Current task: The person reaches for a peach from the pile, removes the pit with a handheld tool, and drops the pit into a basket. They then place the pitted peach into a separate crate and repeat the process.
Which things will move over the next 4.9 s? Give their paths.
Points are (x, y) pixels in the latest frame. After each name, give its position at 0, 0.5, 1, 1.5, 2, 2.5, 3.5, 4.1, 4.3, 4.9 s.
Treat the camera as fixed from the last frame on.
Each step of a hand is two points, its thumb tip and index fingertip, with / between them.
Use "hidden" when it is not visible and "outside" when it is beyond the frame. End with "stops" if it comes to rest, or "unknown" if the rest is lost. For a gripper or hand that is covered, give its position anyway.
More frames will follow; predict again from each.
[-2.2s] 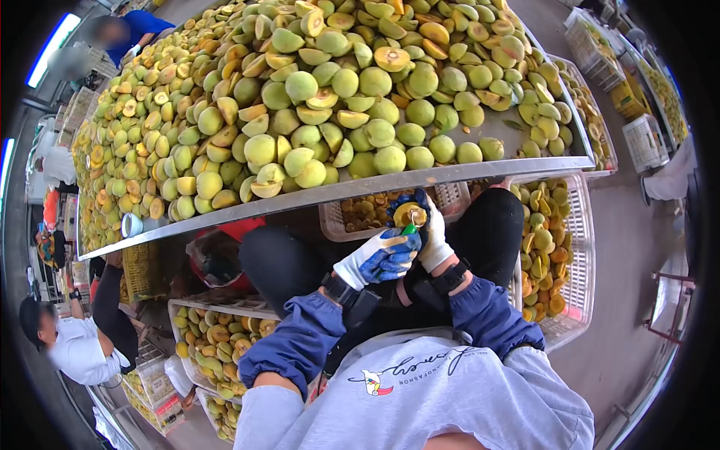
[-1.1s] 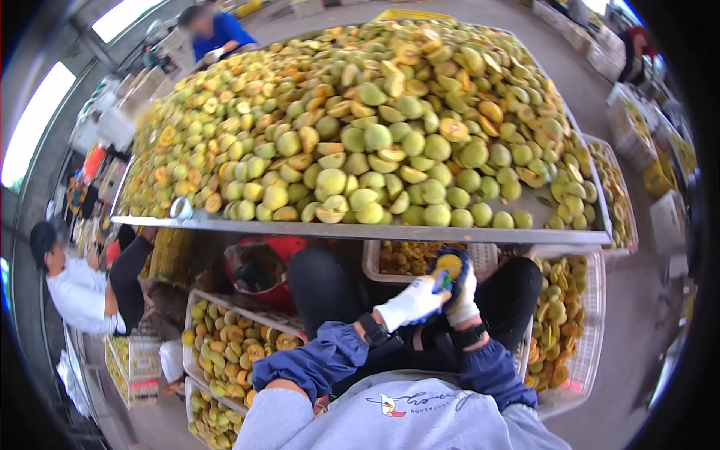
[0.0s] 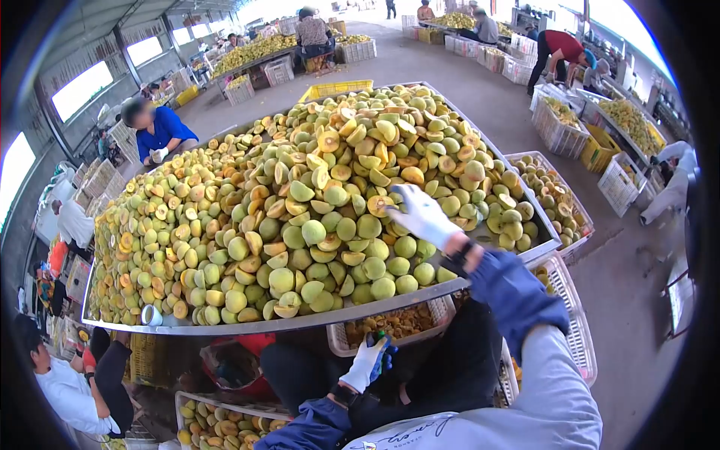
green-handled pitting tool: (380, 335) (376, 348) (392, 313) (399, 312) (400, 316) (399, 319) (401, 317) (401, 315) (399, 316) (387, 332)
yellow peach half: (380, 206) (407, 220) (420, 289) (407, 296) (407, 304) (403, 304) (403, 297) (397, 295) (399, 297) (402, 321)
left hand: (389, 338)/(386, 339) (385, 357)/(383, 353) (400, 329)/(388, 311) (403, 328)/(390, 308) (402, 334)/(394, 321) (404, 340)/(401, 324) (409, 337)/(407, 330) (409, 332)/(406, 319) (409, 329)/(411, 326) (391, 334)/(397, 340)
right hand: (390, 211)/(396, 188) (398, 229)/(409, 209) (421, 292)/(419, 265) (425, 279)/(404, 275) (419, 288)/(396, 288) (415, 280)/(395, 291) (410, 265)/(396, 284) (393, 273)/(386, 286) (400, 264)/(388, 288) (417, 303)/(394, 306)

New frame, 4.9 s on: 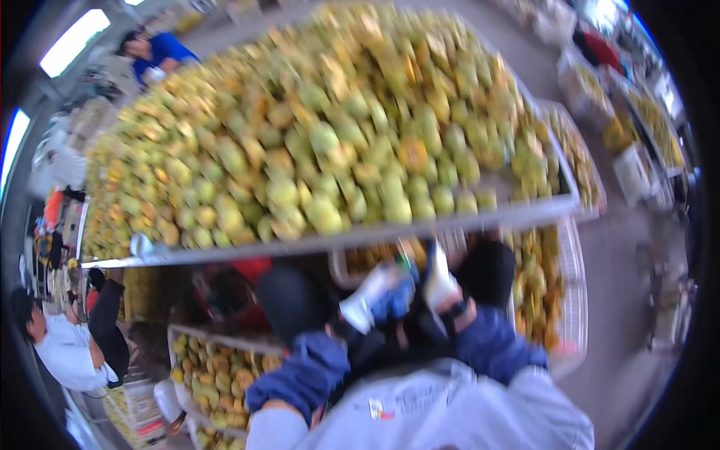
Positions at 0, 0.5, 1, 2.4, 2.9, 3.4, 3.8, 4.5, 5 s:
green-handled pitting tool: (402, 262) (403, 265) (386, 255) (393, 260) (384, 281) (435, 254) (446, 254) (427, 264) (423, 268)
yellow peach half: (412, 152) (412, 152) (412, 152) (412, 152) (407, 153) (459, 227) (455, 236) (438, 249) (430, 251)
left hand: (406, 266)/(412, 273) (407, 277)/(399, 260) (392, 258)/(394, 255) (400, 265)/(398, 264) (393, 294)/(387, 283) (441, 272)/(432, 250) (452, 272)/(443, 256) (428, 282)/(420, 264) (425, 286)/(416, 273)
right hand: (434, 233)/(408, 233) (425, 237)/(413, 238) (411, 228)/(393, 235) (567, 276)/(567, 267) (411, 166)/(409, 137) (478, 210)/(456, 200) (478, 228)/(458, 213) (438, 254)/(433, 228) (449, 234)/(425, 232)

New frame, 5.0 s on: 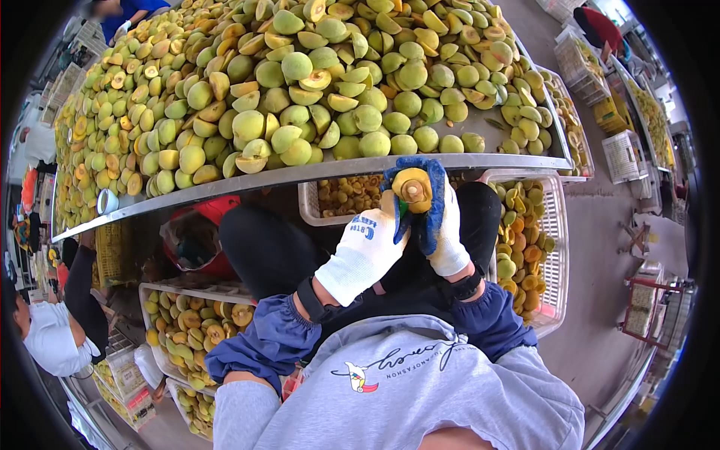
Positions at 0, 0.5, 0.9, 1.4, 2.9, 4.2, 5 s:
green-handled pitting tool: (403, 207) (399, 215) (398, 218) (404, 222) (386, 217) (385, 219) (372, 228)
yellow peach half: (412, 189) (410, 197) (406, 199) (405, 204) (410, 213) (396, 201) (386, 207)
left hand: (405, 229)/(395, 213) (408, 241)/(403, 227) (412, 233)/(409, 239) (411, 236)/(412, 244) (385, 235)/(377, 227) (391, 235)/(381, 213) (387, 240)/(391, 236)
right hand: (436, 169)/(407, 166) (425, 182)/(403, 169) (416, 155)/(391, 178) (417, 167)/(395, 189) (425, 193)/(410, 193) (414, 178)/(391, 179) (392, 182)/(372, 193)

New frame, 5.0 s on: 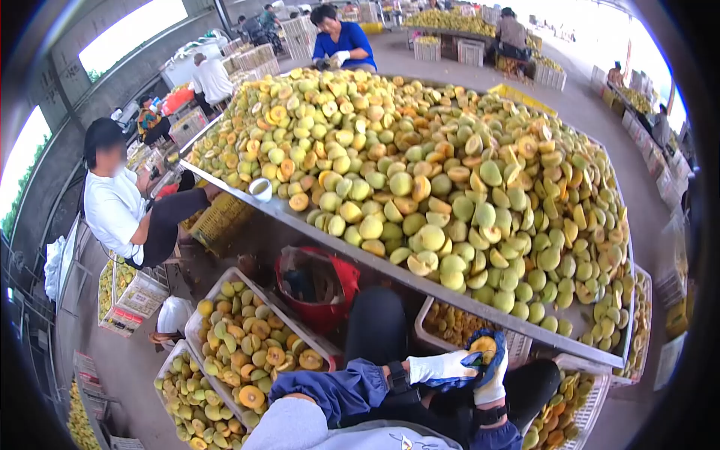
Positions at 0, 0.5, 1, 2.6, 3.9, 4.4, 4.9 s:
green-handled pitting tool: (472, 359) (463, 340) (464, 338) (500, 353) (498, 352) (499, 354) (501, 368)
yellow peach half: (483, 350) (562, 380) hidden hidden hidden hidden hidden
yellow peach half: hidden hidden hidden (519, 357) (517, 339) (522, 343) (517, 354)
left hand: (478, 371)/(481, 371) (473, 340)/(471, 344) (470, 341)/(469, 346) (497, 367)/(500, 354) (492, 367)/(495, 347) (491, 369)/(496, 350) (498, 386)/(500, 372)
right hand: (502, 334)/(484, 335) (575, 374)/(574, 367) (598, 379)/(601, 370) (514, 359)/(526, 341) (538, 342)/(528, 324) (542, 340)/(528, 325) (540, 343)/(521, 341)

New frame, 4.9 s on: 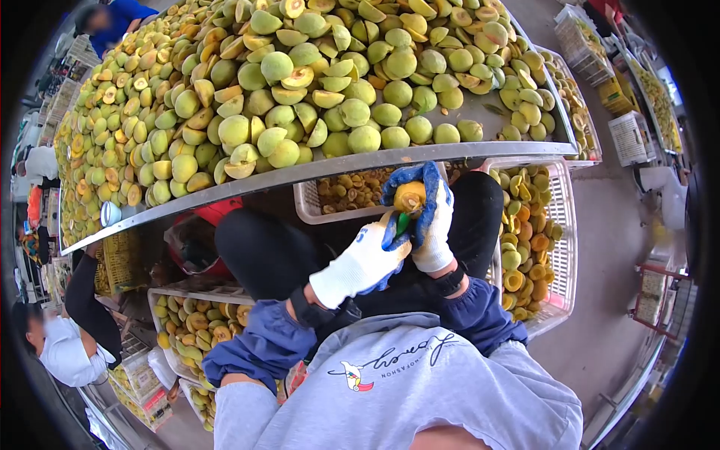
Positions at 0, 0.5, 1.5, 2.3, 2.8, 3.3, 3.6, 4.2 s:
green-handled pitting tool: (403, 222) (388, 228) (357, 206) (394, 226) (360, 201) (355, 195) (354, 204) (372, 191)
yellow peach half: (409, 198) (393, 207) (386, 192) (400, 208) (391, 192) hidden hidden hidden
left hand: (412, 247)/(408, 226) (388, 234)/(392, 247) (364, 211)/(363, 214) (389, 246)/(387, 219) (362, 201)/(366, 207) (362, 197)/(361, 201) (365, 207)/(365, 213) (377, 209)/(377, 196)
right hand: (434, 171)/(405, 179) (410, 178)/(388, 194) (379, 202)/(377, 178) (406, 185)/(392, 194) (405, 171)/(386, 172) (541, 188)/(546, 181) (409, 21)/(421, 10) (422, 127)/(430, 88)

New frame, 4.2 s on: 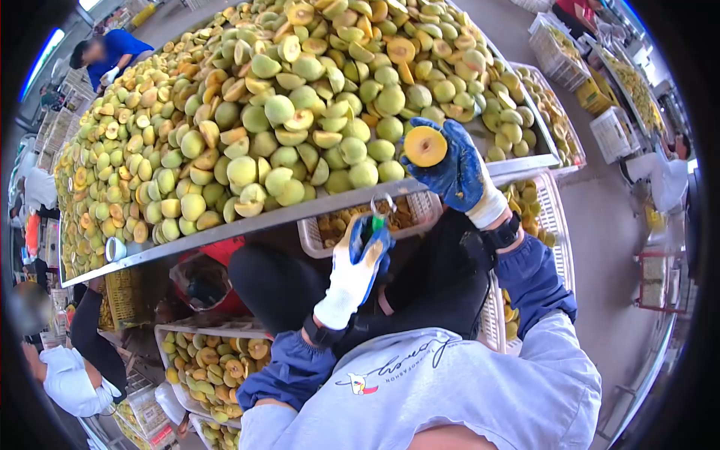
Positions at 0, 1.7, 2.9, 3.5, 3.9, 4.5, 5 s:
green-handled pitting tool: (376, 222) (398, 234) (393, 232) (386, 232) (389, 232) (384, 220) (389, 227)
yellow peach half: (425, 146) (404, 215) (397, 214) (392, 216) (391, 213) (392, 202) (401, 209)
left hand: (382, 237)/(380, 225) (400, 258)/(397, 234) (400, 254)/(396, 244) (386, 255)/(383, 242) (397, 253)/(395, 247) (389, 245)/(387, 226) (392, 248)/(391, 237)
right hand: (416, 160)/(420, 125) (416, 175)/(398, 192) (397, 181)/(384, 202) (408, 182)/(382, 193) (405, 181)/(384, 195) (403, 174)/(382, 182) (403, 176)/(383, 193)

